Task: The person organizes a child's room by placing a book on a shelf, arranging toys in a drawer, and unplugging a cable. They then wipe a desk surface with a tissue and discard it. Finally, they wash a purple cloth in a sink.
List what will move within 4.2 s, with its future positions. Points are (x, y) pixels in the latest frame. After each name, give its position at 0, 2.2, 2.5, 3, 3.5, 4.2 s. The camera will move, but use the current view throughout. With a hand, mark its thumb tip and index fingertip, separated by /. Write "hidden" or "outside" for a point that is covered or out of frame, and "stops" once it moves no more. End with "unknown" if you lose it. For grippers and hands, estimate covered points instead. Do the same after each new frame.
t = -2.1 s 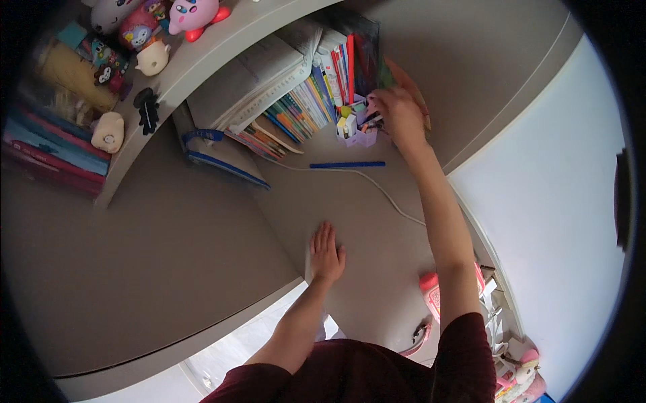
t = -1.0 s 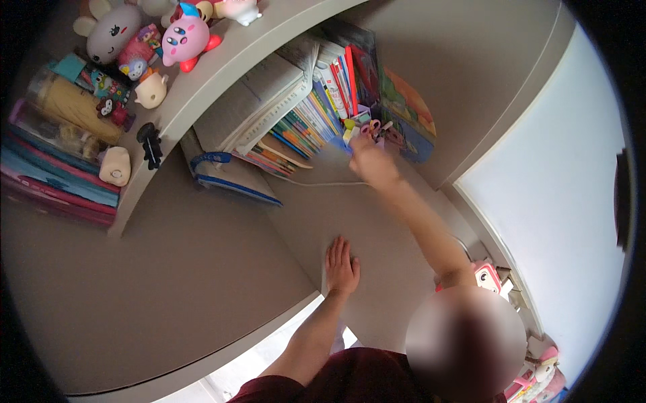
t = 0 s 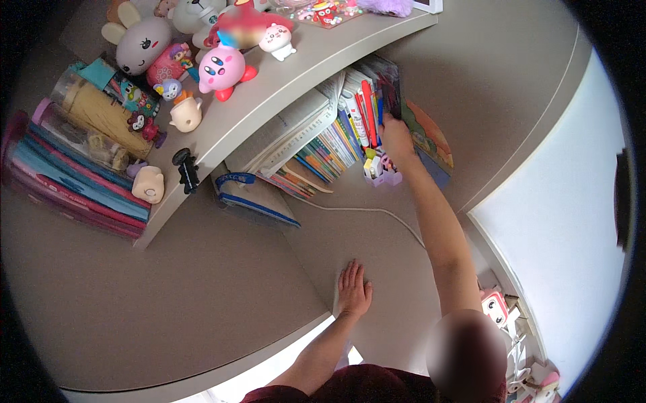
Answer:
pink robot toy: (492, 309) (415, 332) (393, 324) (394, 323) (390, 311) (390, 310)
pink smartwatch: (445, 370) (445, 370) (445, 370) (445, 370) (445, 370) (447, 356)
white paper strip: hidden (489, 305) (489, 305) (481, 288) (439, 338) (439, 338)
triangular white paper scrap: hidden (477, 295) (477, 295) (468, 286) (425, 339) (425, 339)
right hand: (380, 126)/(384, 125) (399, 359)/(415, 344) (410, 347)/(414, 335) (448, 301)/(466, 289) (430, 363)/(438, 354) (444, 355)/(451, 352)

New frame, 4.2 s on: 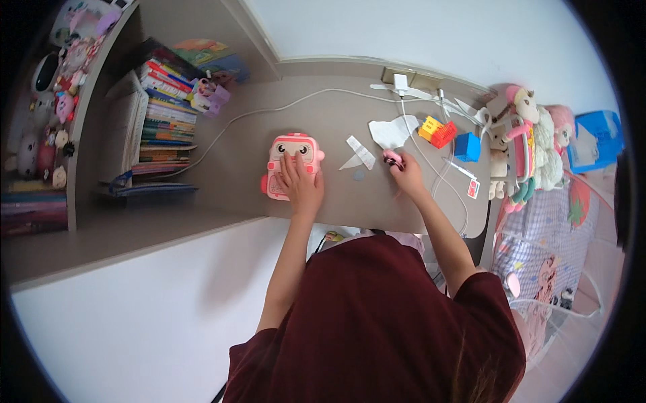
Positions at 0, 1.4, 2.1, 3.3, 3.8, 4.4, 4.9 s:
pink smartwatch: (394, 161) (370, 263) (388, 216) (371, 215) (418, 288) (426, 281) (404, 290)
gray desk drawer: hidden hidden (414, 229) (415, 266) (415, 272) stops
left hand: (317, 173)/(295, 154) (369, 229)/(362, 215) (366, 204)/(359, 189) (366, 198)/(357, 183) (416, 269)/(413, 262) (418, 274)/(421, 269) (389, 285)/(397, 282)
right hand: (393, 165)/(396, 158) (378, 269)/(390, 253) (434, 217)/(421, 205) (439, 302)/(446, 298) (414, 304)/(420, 302) stops

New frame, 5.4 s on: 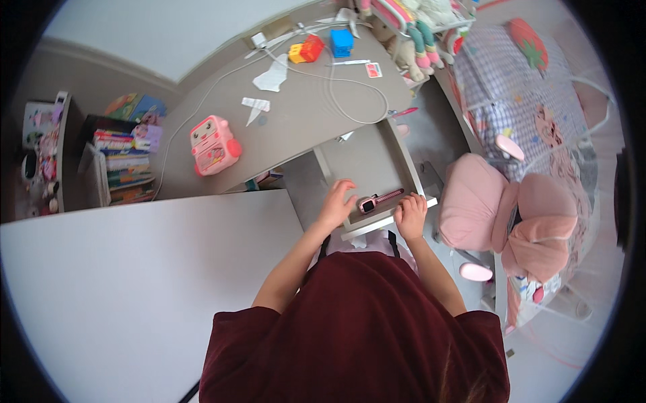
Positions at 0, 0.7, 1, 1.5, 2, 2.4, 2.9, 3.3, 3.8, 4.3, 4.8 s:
pink robot toy: (214, 145) (218, 143) (223, 144) (372, 178) (364, 174) (360, 176) stops
small blue-gray disc: (262, 121) (262, 121) (262, 121) (262, 121) (262, 121) (262, 121) (267, 119) (310, 130) hidden hidden hidden
small red and white card box: (373, 70) (373, 70) (373, 70) (373, 70) (373, 70) (373, 70) (373, 70) (373, 70) (373, 70) (375, 71) (391, 117)
left hand: (353, 197)/(352, 188) (209, 154)/(211, 162) (216, 157)/(220, 163) (360, 192)/(365, 190) (361, 194)/(350, 190) (311, 164)/(295, 151) (268, 122)/(261, 117) (315, 134)/(310, 131) (344, 139)/(341, 130) (309, 132)/(308, 124) (306, 130)/(306, 124)
right hand: (400, 208)/(402, 203) (405, 214)/(407, 210) (406, 213)/(408, 209) (403, 212)/(406, 209) (401, 206)/(406, 199) (369, 199)/(386, 176) (392, 208)/(394, 192) (390, 210)/(399, 191) (393, 204)/(406, 186) (374, 75)/(386, 70) (387, 125)/(391, 125)

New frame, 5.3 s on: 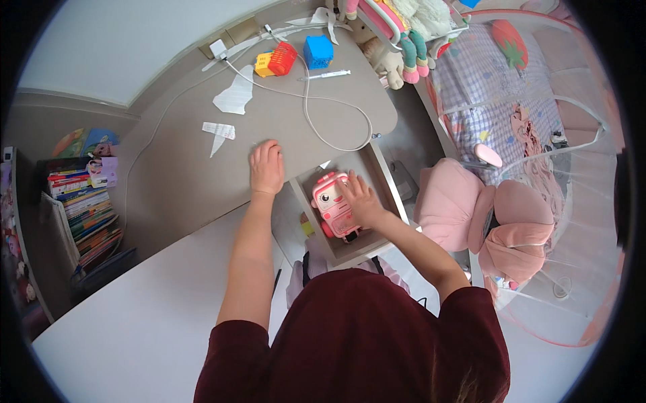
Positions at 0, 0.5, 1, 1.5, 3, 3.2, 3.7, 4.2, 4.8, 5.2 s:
pink robot toy: (338, 204) (332, 187) (332, 179) stops
pink smartwatch: (351, 236) (351, 236) (351, 236) (351, 236) (350, 221) (352, 221) (378, 199) (384, 205) stops
red plastic stacking cube: (283, 58) (283, 58) (283, 58) (279, 64) (386, 218) (390, 229) (384, 229) (363, 219) (344, 221) (341, 219)
yellow plastic stacking cube: (264, 64) (264, 64) (264, 64) (267, 66) (405, 218) (409, 230) (403, 228) (383, 220) (379, 211) (373, 212)
left hand: (279, 156)/(279, 149) (281, 156)/(280, 150) (281, 156)/(280, 149) (285, 158)/(283, 152) (347, 221)/(341, 211) (348, 221)/(343, 212) (376, 198)/(373, 197) (359, 204)/(370, 210) (336, 213)/(337, 210) (332, 216)/(331, 210)
right hand: (349, 216)/(344, 178) (339, 217)/(348, 182) (335, 208)/(339, 183) (274, 74)/(273, 47) (389, 216)/(413, 211) (394, 227)/(417, 221) (386, 228)/(411, 219) (369, 223)/(391, 208) (372, 215)/(387, 198) (367, 218)/(382, 196)

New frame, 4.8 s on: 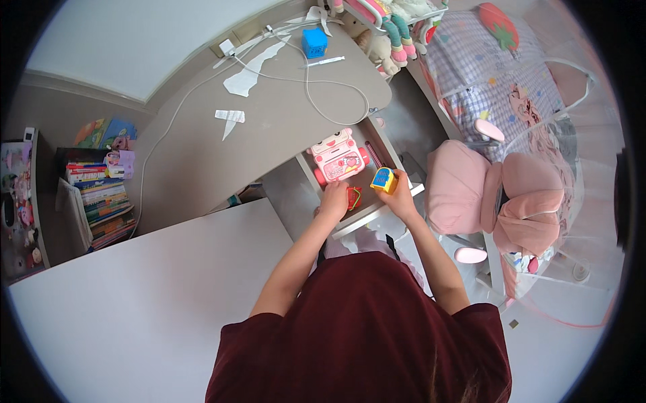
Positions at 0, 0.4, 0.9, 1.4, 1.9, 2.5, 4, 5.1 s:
yellow plastic stacking cube: (384, 180) (377, 182) (366, 186) (369, 191) stops
blue plastic stacking cube: (314, 42) (314, 42) (314, 42) (314, 42) (314, 42) (316, 40) (366, 140) (360, 133)
left hand: (344, 192)/(345, 189) (340, 196)/(339, 191) (342, 199)/(350, 190) (295, 138)/(289, 123) stops
right hand: (378, 189)/(392, 173) (374, 193)/(386, 171) (358, 192)/(381, 179) (352, 162)/(363, 142) (358, 177)/(361, 154) (313, 51)/(334, 37) (362, 158)/(371, 148) (394, 208)/(383, 207)

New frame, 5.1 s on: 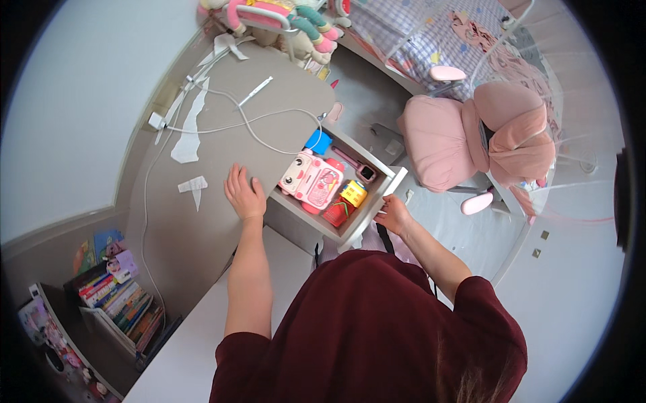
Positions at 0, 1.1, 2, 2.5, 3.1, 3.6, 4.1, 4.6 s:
white pen: (255, 91) (255, 91) (256, 96) (222, 117) (134, 272) (115, 273) (122, 272) hidden
left hand: (254, 180)/(244, 168) (253, 181)/(242, 171) (255, 182)/(247, 172) (228, 168)/(233, 162) (138, 274)/(138, 276) (119, 276)/(117, 278) (124, 268)/(123, 266) (138, 242)/(126, 251)
right hand: (384, 197)/(373, 199) (312, 151)/(296, 149) (271, 91)/(265, 85) (242, 118)/(244, 114) (190, 218)/(175, 212) (187, 218)/(174, 213) (188, 217)/(175, 213) (178, 202)/(167, 197)

